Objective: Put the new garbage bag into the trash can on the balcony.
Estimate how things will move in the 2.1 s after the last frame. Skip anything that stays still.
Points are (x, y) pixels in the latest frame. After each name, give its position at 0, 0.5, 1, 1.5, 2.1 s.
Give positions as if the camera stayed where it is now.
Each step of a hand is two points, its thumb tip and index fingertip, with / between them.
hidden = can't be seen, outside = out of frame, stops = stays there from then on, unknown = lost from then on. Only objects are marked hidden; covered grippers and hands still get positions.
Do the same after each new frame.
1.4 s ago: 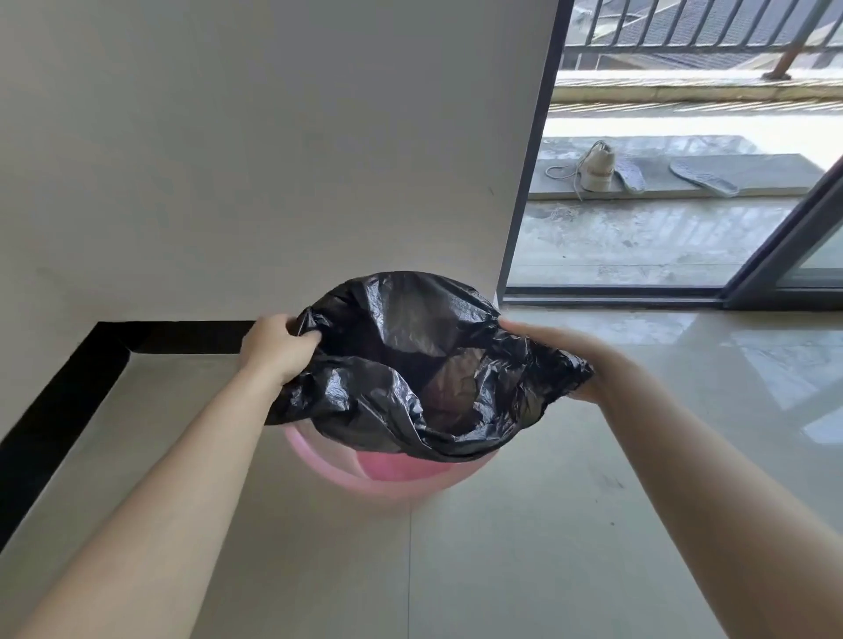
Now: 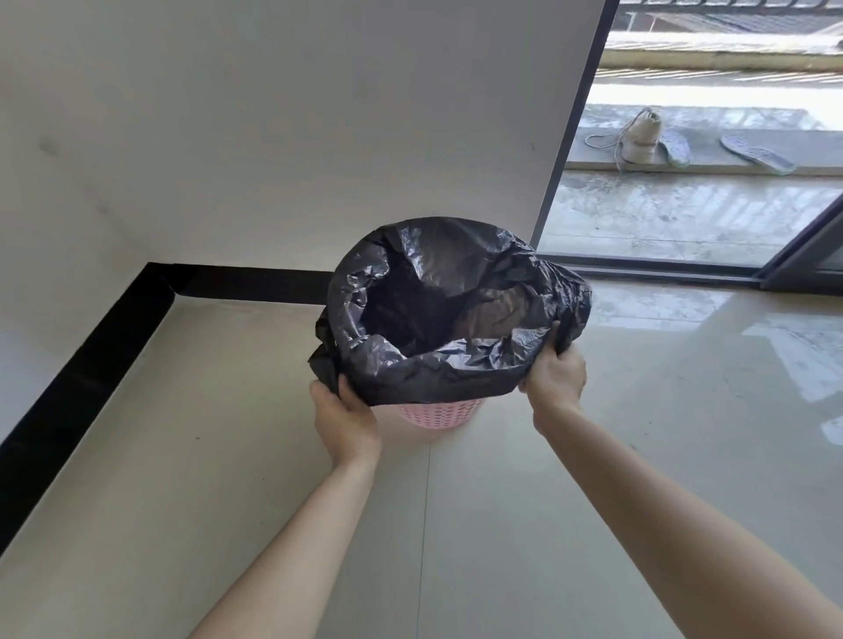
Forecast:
black garbage bag: (445, 314) (449, 315) (423, 322) (428, 317) (424, 300)
left hand: (338, 380)/(341, 391) (373, 304)/(322, 269) (332, 336)/(309, 281) (336, 343)/(316, 291) (374, 324)/(332, 283)
right hand: (554, 319)/(535, 347) (559, 316)/(598, 317) (482, 317)/(499, 308) (454, 321)/(431, 292) (484, 311)/(505, 265)

